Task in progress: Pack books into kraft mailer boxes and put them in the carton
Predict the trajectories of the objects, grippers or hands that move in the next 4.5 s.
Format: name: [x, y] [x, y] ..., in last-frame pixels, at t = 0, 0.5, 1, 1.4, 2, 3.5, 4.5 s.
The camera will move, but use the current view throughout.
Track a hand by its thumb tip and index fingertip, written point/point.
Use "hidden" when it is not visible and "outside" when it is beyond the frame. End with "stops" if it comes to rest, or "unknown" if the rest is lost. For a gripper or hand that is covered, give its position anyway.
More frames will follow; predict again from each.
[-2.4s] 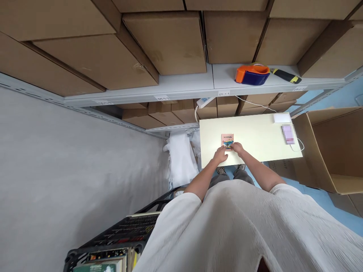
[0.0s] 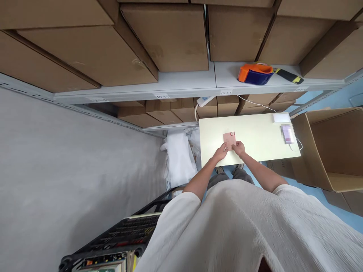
small pink illustrated book: [230, 141] [222, 140] [220, 140] [218, 139] [209, 130] [206, 126] [206, 126]
left hand: [228, 148]/[227, 143] [220, 140]/[216, 136] [221, 152]/[221, 146] [220, 159]/[221, 149] [211, 149]/[210, 138] [216, 154]/[216, 142] [251, 147]/[249, 139]
right hand: [233, 146]/[234, 144] [226, 143]/[224, 145] [227, 152]/[224, 148] [231, 157]/[225, 148] [219, 148]/[216, 139] [237, 148]/[236, 139] [286, 81]/[286, 77]

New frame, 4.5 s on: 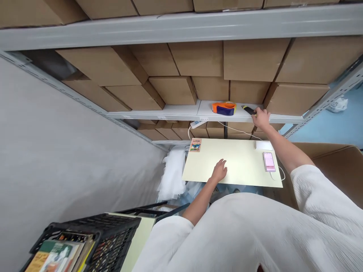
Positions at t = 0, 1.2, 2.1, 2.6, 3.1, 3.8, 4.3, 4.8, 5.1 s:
black and yellow utility knife: [250, 110] [259, 161] stops
orange and blue tape dispenser: [223, 109] [223, 109] [223, 110] [229, 116] [249, 160] [249, 163] [251, 160] stops
left hand: [225, 168]/[226, 161] [225, 174]/[227, 169] [213, 167]/[216, 162] [216, 166]/[219, 162] [222, 172]/[226, 168] [220, 174]/[223, 170] [210, 171]/[211, 166] [179, 185]/[181, 178] [166, 193]/[168, 186]
right hand: [252, 115]/[253, 112] [258, 165]/[259, 163] [226, 112]/[227, 107] [231, 124]/[232, 121] [247, 163]/[248, 163] [246, 167]/[247, 166] [232, 157]/[232, 157] [196, 165]/[196, 165] [177, 174]/[178, 174]

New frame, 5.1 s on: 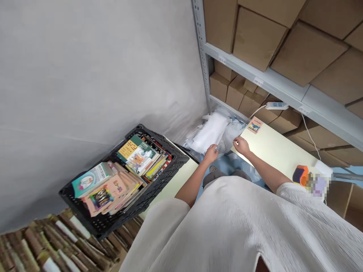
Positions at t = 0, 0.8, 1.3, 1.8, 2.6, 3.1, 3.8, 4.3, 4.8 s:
thin white foam wrap sheet: [210, 132] [210, 132] [210, 132] [209, 132] [206, 130] [219, 122] [257, 142] [257, 147] [260, 143]
left hand: [216, 151]/[219, 146] [207, 140]/[207, 137] [203, 140]/[203, 138] [200, 141]/[200, 140] [204, 122]/[203, 121] [206, 111]/[205, 111] [248, 130]/[245, 127] [245, 134]/[245, 132] [249, 134]/[252, 131]
right hand: [234, 142]/[233, 142] [221, 127]/[220, 127] [214, 130]/[214, 131] [207, 138]/[207, 138] [213, 124]/[210, 121] [238, 120]/[237, 121] [274, 149]/[277, 150] [274, 150]/[275, 149] [274, 150]/[276, 146]

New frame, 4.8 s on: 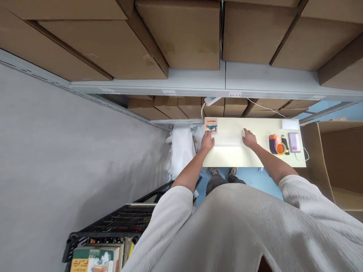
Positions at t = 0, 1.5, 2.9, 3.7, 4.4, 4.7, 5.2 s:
small pink illustrated book: [211, 125] [211, 125] [211, 125] [211, 127] [210, 127] [212, 125] [241, 132]
thin white foam wrap sheet: [228, 138] [230, 145] [227, 150] stops
left hand: [212, 139]/[213, 132] [207, 144]/[206, 139] [212, 159]/[215, 153] [210, 158]/[217, 149] [209, 158]/[217, 149] [208, 157]/[217, 149] [206, 157]/[216, 148]
right hand: [244, 137]/[244, 130] [251, 144]/[255, 135] [239, 150]/[238, 148] [212, 131]/[218, 129] [211, 132]/[217, 128] [218, 128]/[218, 128] [247, 135]/[246, 135]

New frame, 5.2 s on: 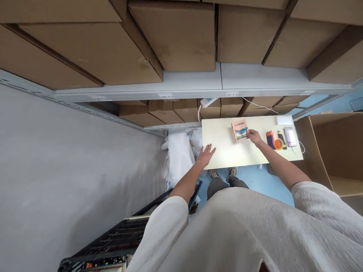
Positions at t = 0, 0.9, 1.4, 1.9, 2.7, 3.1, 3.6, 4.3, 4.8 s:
small pink illustrated book: [240, 130] [231, 145] [232, 145] [234, 145] [233, 142] [233, 143] [239, 143] [231, 143] [231, 145]
thin white foam wrap sheet: [227, 148] [240, 147] [242, 147] [243, 147] [233, 144] [233, 144] [238, 145] [230, 145] [230, 146]
left hand: [207, 159]/[216, 149] [232, 156]/[229, 145] [230, 154]/[229, 143] [232, 154]/[230, 144] [227, 154]/[233, 147] [230, 153]/[233, 148] [238, 152]/[240, 147] [226, 148]/[227, 146] [224, 153]/[225, 147]
right hand: [245, 133]/[244, 133] [247, 146]/[249, 144] [250, 148]/[250, 148] [250, 148]/[249, 148] [234, 153]/[230, 151] [239, 148]/[239, 144] [242, 147]/[245, 147] [236, 142]/[232, 147] [238, 148]/[236, 147]

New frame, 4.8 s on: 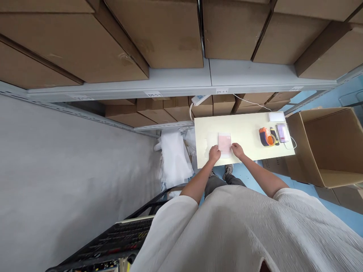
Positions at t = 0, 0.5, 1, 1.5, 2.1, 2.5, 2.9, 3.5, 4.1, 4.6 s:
small pink illustrated book: [225, 144] [231, 143] [236, 141] stops
black and yellow utility knife: [275, 136] [275, 136] [275, 136] [275, 136] [274, 136] [273, 136] [283, 127] [242, 141] [223, 142] [222, 145]
thin white foam wrap sheet: [223, 144] [228, 144] [233, 143] [235, 144] [240, 144] [242, 144] [241, 144] [234, 148] [224, 147] [222, 149]
left hand: [218, 151]/[219, 146] [226, 154]/[228, 146] [233, 155]/[234, 148] [230, 154]/[233, 149] [231, 156]/[234, 152] [232, 155]/[235, 153] [232, 156]/[235, 153] [218, 159]/[220, 155] [208, 155]/[208, 147] [207, 157]/[209, 149]
right hand: [231, 146]/[230, 145] [237, 146]/[237, 143] [241, 145]/[241, 142] [272, 141]/[270, 139] [272, 144]/[273, 142] [273, 143]/[272, 141] [278, 133]/[280, 130] [239, 143]/[241, 143] [225, 142]/[226, 145] [224, 145]/[225, 148]

